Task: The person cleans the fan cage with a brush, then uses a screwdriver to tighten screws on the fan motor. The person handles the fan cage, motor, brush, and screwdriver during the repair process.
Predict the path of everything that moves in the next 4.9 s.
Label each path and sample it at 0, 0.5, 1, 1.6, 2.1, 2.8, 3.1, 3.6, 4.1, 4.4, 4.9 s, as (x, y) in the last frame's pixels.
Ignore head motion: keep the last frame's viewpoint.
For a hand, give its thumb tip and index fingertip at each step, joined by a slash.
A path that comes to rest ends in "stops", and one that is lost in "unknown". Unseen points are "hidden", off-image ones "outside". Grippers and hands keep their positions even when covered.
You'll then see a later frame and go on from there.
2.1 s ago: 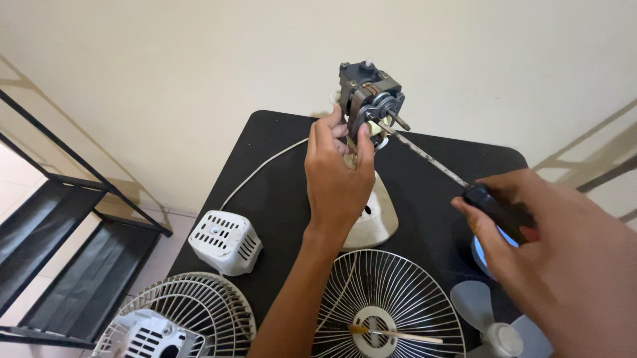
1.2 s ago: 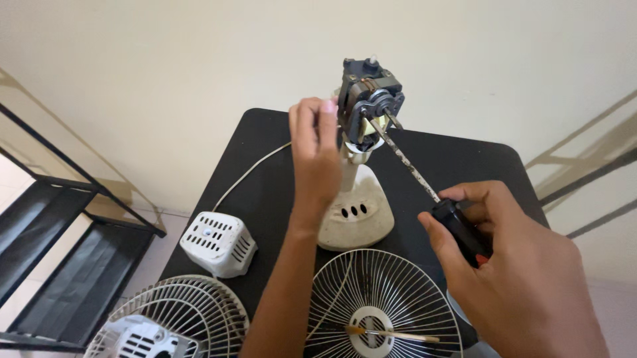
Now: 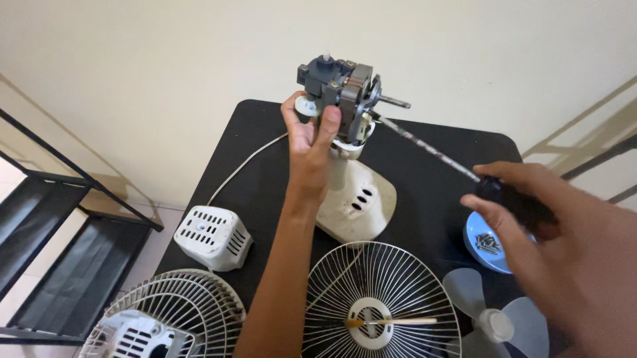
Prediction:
screwdriver with black and red handle: (466, 172) (477, 151) (469, 163) (464, 156) (481, 152) (474, 164) (477, 162) (478, 166) (480, 155) (476, 161) (490, 141)
fan motor on white stand: (343, 93) (347, 99) (348, 100) (348, 101) (349, 98) (349, 102) (347, 101) (348, 101) (350, 101) (351, 101) (356, 102)
left hand: (332, 113)/(311, 89) (334, 118)/(342, 104) (336, 119)/(342, 101) (334, 117)/(341, 99) (331, 116)/(343, 99) (350, 121)/(346, 98) (350, 120)/(346, 100) (324, 110)/(340, 92) (328, 111)/(343, 95) (329, 111)/(344, 97) (344, 115)/(338, 82)
right hand: (475, 210)/(496, 182) (497, 174)/(504, 149) (471, 194)/(497, 161) (490, 168)/(489, 156) (491, 180)/(518, 148) (500, 172)/(502, 153) (491, 185)/(523, 158) (495, 190)/(511, 167) (500, 169)/(511, 153) (471, 184)/(507, 155) (496, 150)/(517, 137)

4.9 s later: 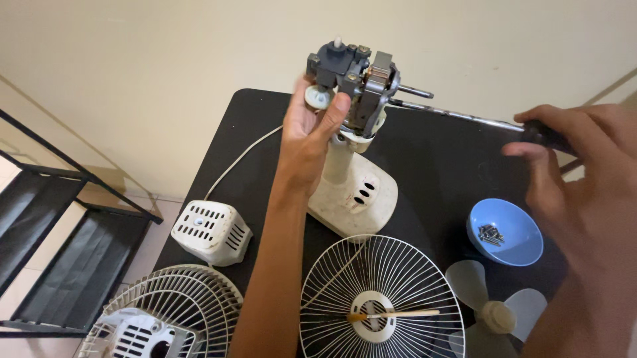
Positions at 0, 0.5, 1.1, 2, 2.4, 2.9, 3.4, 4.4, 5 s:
screwdriver with black and red handle: (500, 124) (492, 133) (477, 144) (486, 135) (486, 138) (498, 128) (479, 140) (489, 134) (483, 136)
left hand: (344, 98)/(337, 62) (322, 88)/(313, 54) (325, 91)/(314, 51) (327, 89)/(310, 54) (329, 90)/(310, 56) (333, 92)/(312, 58) (329, 92)/(310, 60) (333, 91)/(311, 60) (334, 95)/(312, 63)
right hand: (506, 135)/(529, 119) (510, 149)/(538, 123) (478, 173)/(505, 140) (489, 156)/(518, 131) (505, 134)/(506, 136) (514, 143)/(543, 124) (480, 169)/(520, 134) (507, 148)/(543, 123) (491, 154)/(512, 136)

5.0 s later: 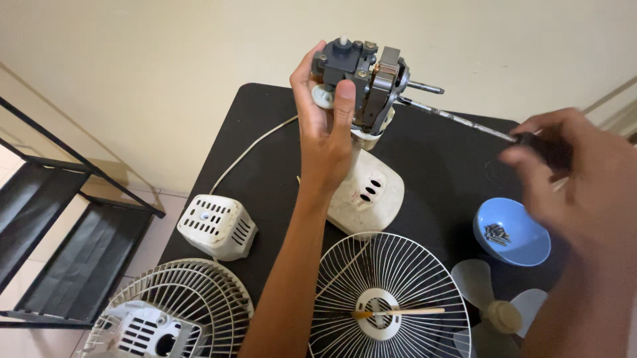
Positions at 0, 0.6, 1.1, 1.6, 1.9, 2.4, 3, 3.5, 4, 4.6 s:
screwdriver with black and red handle: (498, 133) (512, 120) (506, 127) (505, 125) (505, 132) (509, 135) (513, 134) (500, 144) (475, 166) (479, 169)
left hand: (347, 88)/(324, 55) (349, 86)/(326, 53) (348, 86)/(323, 52) (349, 88)/(324, 55) (347, 88)/(324, 54) (350, 86)/(325, 54) (350, 88)/(326, 54) (347, 86)/(323, 52) (355, 99)/(369, 91) (359, 100)/(370, 92)
right hand: (505, 151)/(528, 133) (538, 127)/(547, 131) (524, 141)/(555, 122) (528, 133)/(538, 136) (525, 152)/(559, 123) (548, 149)/(549, 144) (530, 161)/(544, 152) (524, 173)/(540, 152) (496, 212)/(520, 183) (496, 211)/(523, 187)

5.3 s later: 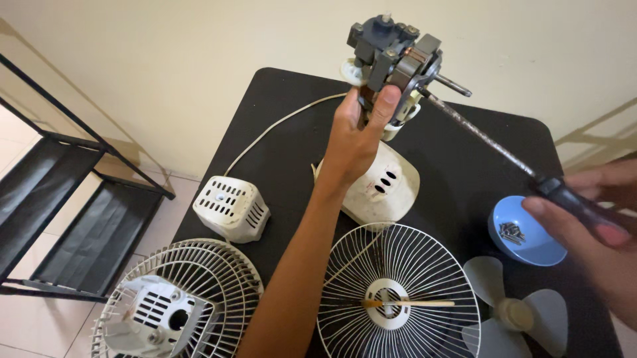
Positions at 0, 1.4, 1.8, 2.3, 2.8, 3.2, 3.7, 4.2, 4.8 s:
screwdriver with black and red handle: (524, 168) (509, 164) (513, 163) (518, 162) (502, 166) (522, 159) (506, 164) (524, 159) (521, 154)
right hand: (546, 212)/(567, 194) (552, 192)/(537, 190) (537, 210)/(566, 183) (542, 216)/(560, 186) (545, 186)/(520, 218) (550, 203)/(587, 177) (556, 176)/(522, 209) (542, 198)/(579, 172) (576, 164)/(548, 206)

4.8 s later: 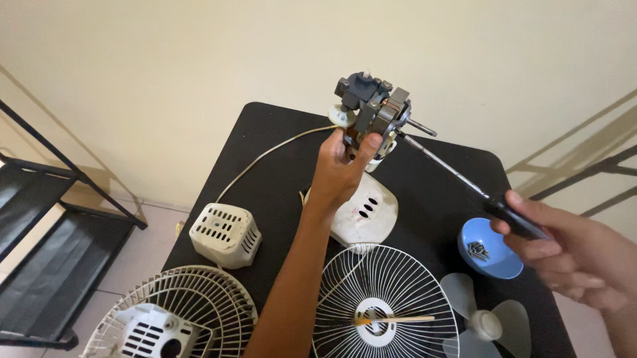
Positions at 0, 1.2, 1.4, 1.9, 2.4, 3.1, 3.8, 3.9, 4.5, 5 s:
screwdriver with black and red handle: (478, 190) (469, 202) (470, 201) (478, 204) (474, 200) (474, 205) (475, 192) (477, 193) (470, 191) (481, 182)
right hand: (520, 199)/(502, 234) (497, 215)/(475, 239) (502, 207)/(472, 243) (485, 247)/(514, 219) (486, 225)/(494, 216) (486, 238)/(495, 219) (493, 225)/(503, 200) (493, 220)/(502, 205) (505, 190)/(508, 237) (500, 219)/(515, 193)

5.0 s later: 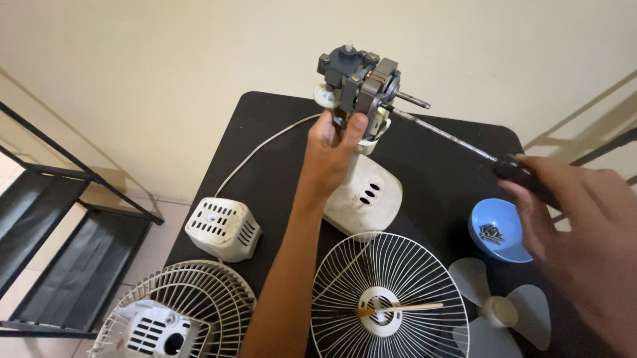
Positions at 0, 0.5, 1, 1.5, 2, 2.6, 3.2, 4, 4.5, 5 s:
screwdriver with black and red handle: (483, 153) (474, 164) (460, 171) (426, 189) (410, 211) (414, 212) (426, 216) stops
small metal screw: hidden hidden hidden hidden hidden hidden hidden hidden (490, 209) (439, 183)
left hand: (363, 119)/(366, 109) (363, 120)/(363, 104) (358, 120)/(361, 103) (322, 100)/(356, 103) (324, 90)/(360, 104) (349, 119)/(310, 104) (535, 249)/(531, 240) (488, 255)/(487, 244) (484, 208)/(483, 198) (429, 182)/(431, 173)
right hand: (509, 193)/(524, 162) (502, 192)/(508, 188) (491, 186)/(473, 206) (442, 213)/(452, 206) (420, 235)/(429, 229) (429, 226)/(438, 216) (548, 239)/(549, 230) (507, 250)/(511, 245) (490, 220)/(494, 205) (463, 184)/(454, 179)

